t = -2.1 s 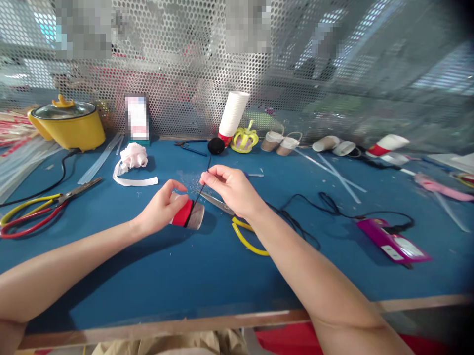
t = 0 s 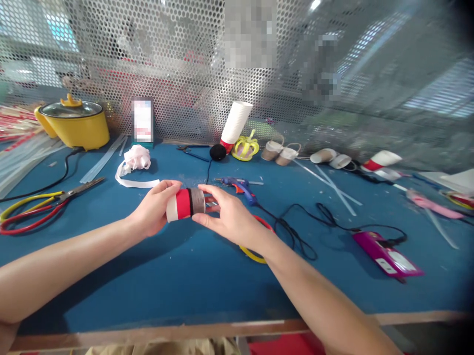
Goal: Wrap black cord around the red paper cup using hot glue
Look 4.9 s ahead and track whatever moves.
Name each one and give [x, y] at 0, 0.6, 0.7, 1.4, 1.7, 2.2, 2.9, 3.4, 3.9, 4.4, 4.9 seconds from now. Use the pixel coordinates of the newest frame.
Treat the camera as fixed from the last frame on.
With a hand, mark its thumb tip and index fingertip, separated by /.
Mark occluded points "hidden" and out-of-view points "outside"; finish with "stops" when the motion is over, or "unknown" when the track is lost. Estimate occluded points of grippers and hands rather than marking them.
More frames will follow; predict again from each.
red paper cup: [185, 204] [192, 218] [193, 220] [193, 223] [189, 218] [187, 211] [186, 211] [187, 211] stops
blue hot glue gun: [241, 186] [241, 186] [241, 186] [239, 185] [241, 181] [233, 208] [226, 221] [226, 224] [227, 218] [230, 211] [231, 213]
left hand: [182, 182]/[182, 186] [196, 198]/[198, 194] [198, 201]/[198, 196] [192, 207]/[190, 213] [188, 202]/[187, 207] [182, 194]/[182, 197] [184, 194]/[184, 197] [184, 194]/[185, 197] [186, 193]/[185, 199] [187, 197]/[187, 201] [187, 198]/[187, 201]
right hand: [194, 214]/[196, 187] [200, 229]/[199, 203] [207, 216]/[199, 200] [240, 189]/[241, 188] [245, 192]/[247, 185] [226, 219]/[230, 217] [222, 229]/[227, 234] [221, 230]/[225, 234] [222, 227]/[225, 229] [224, 221]/[232, 231] [225, 224]/[239, 236]

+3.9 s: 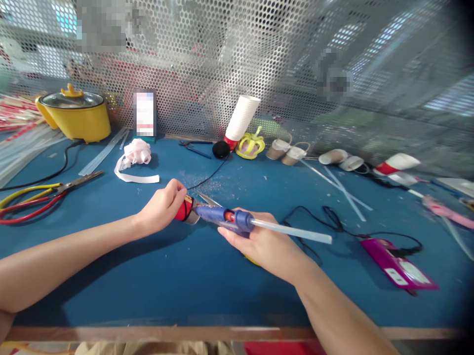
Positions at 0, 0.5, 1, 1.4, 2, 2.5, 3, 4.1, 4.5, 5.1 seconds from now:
red paper cup: [186, 209] [187, 212] [187, 211] [187, 212] [186, 209] [187, 209] [188, 211] [189, 212] [194, 224] [192, 224]
blue hot glue gun: [227, 218] [231, 210] [231, 213] [232, 214] [226, 222] [225, 225] [228, 210] [242, 185] [252, 189] [252, 189]
black cord: [206, 180] [206, 181] [207, 181] [207, 181] [206, 181] [206, 180] [206, 181] [207, 179] [207, 178] [214, 189]
left hand: [185, 190]/[184, 196] [186, 194]/[186, 198] [186, 195]/[186, 198] [186, 195]/[186, 198] [185, 191]/[185, 196] [186, 191]/[184, 196] [187, 194]/[186, 199] [183, 198]/[184, 201] [188, 212]/[192, 211] [189, 201]/[192, 201]
right hand: [222, 227]/[224, 229] [223, 220]/[232, 232] [225, 224]/[239, 237] [225, 224]/[237, 238] [223, 228]/[230, 235] [220, 232]/[226, 237] [222, 219]/[229, 228] [236, 183]/[238, 191] [194, 184]/[191, 193] [217, 174]/[216, 185]

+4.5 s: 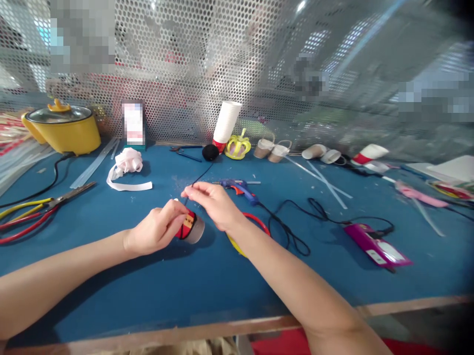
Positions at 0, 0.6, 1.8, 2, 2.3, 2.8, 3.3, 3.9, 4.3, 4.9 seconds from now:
red paper cup: [187, 226] [185, 226] [188, 228] [187, 228] [187, 226] [185, 224] [183, 214] [183, 223] [185, 226] [186, 221]
black cord: [196, 180] [204, 190] [203, 185] [202, 185] [201, 186] [200, 184] [200, 182] [200, 184] [193, 181] [198, 185]
left hand: [181, 215]/[185, 213] [181, 204]/[184, 204] [178, 214]/[183, 211] [177, 213]/[183, 211] [176, 212]/[182, 209] [175, 205]/[182, 204] [174, 204]/[180, 196] [184, 206]/[192, 197] [184, 208]/[188, 211] [183, 209]/[187, 211]
right hand: [185, 187]/[182, 196] [205, 176]/[205, 187] [195, 190]/[196, 201] [190, 196]/[193, 207] [187, 198]/[194, 210] [182, 201]/[191, 211] [192, 184]/[188, 204] [191, 223]/[185, 200] [196, 177]/[190, 193] [240, 192]/[241, 185]

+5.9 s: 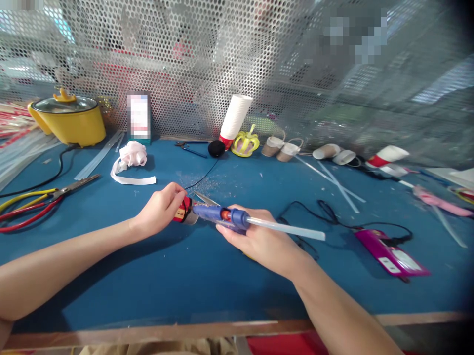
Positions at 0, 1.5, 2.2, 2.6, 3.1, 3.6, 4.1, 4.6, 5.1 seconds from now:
blue hot glue gun: [224, 217] [228, 206] [223, 220] [224, 219] [227, 204] [226, 203] [226, 203] [224, 220] [223, 222]
right hand: [221, 226]/[227, 230] [223, 218]/[225, 222] [222, 227]/[225, 231] [222, 226]/[224, 230] [223, 215]/[222, 219] [222, 214]/[225, 222] [222, 215]/[223, 221] [221, 228]/[223, 229] [220, 230]/[224, 234]

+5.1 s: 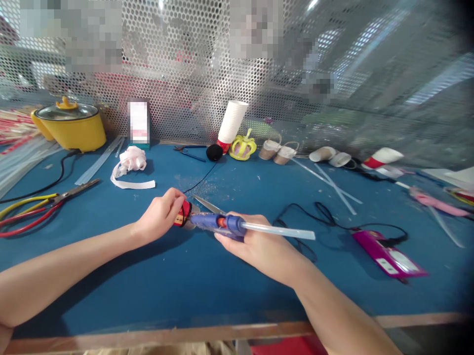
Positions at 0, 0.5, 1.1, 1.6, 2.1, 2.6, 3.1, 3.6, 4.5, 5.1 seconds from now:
red paper cup: [184, 214] [184, 214] [185, 215] [187, 216] [190, 219] [188, 213] [191, 224] [193, 228] [193, 227] [190, 226]
blue hot glue gun: [220, 224] [222, 220] [230, 196] [239, 179] [240, 187] stops
black cord: [201, 181] [202, 182] [202, 180] [200, 178] [202, 178] [208, 187] [206, 192] [206, 185] [203, 183] [202, 182]
left hand: [182, 197]/[183, 201] [182, 198]/[184, 202] [182, 200]/[184, 203] [182, 206]/[188, 206] [185, 212]/[191, 211] [183, 200]/[185, 196] [190, 211]/[189, 207] [187, 217]/[189, 213] [183, 223]/[186, 219] [182, 220]/[186, 214]
right hand: [218, 232]/[222, 236] [220, 230]/[223, 232] [223, 208]/[232, 217] [234, 179]/[239, 190] [193, 187]/[190, 200] [208, 180]/[207, 187] [207, 179]/[209, 189] [200, 187]/[204, 196] [191, 199]/[198, 210] [186, 198]/[193, 208]

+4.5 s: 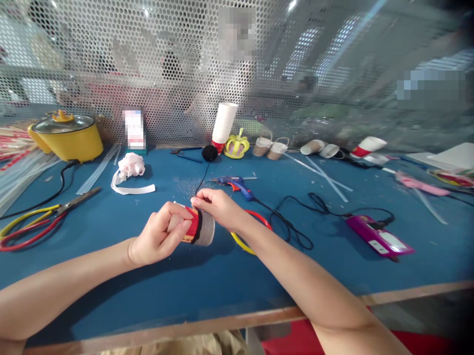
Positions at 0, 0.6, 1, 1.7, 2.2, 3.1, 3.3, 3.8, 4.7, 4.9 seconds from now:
red paper cup: [195, 226] [192, 224] [190, 212] [193, 222] [194, 224] [193, 226] [193, 227] [194, 226] [195, 233] [192, 235]
left hand: [185, 223]/[188, 219] [185, 219]/[187, 214] [188, 209]/[190, 195] [193, 211]/[196, 201] [194, 213]/[198, 202] [193, 221]/[198, 207] [192, 222]/[199, 212] [196, 222]/[202, 206] [199, 218]/[198, 209] [200, 217]/[197, 212]
right hand: [191, 200]/[198, 209] [186, 199]/[193, 208] [200, 207]/[193, 202] [196, 202]/[199, 204] [200, 194]/[205, 200] [192, 200]/[200, 209] [193, 201]/[201, 211] [196, 202]/[204, 211] [196, 197]/[201, 205] [191, 203]/[198, 206]

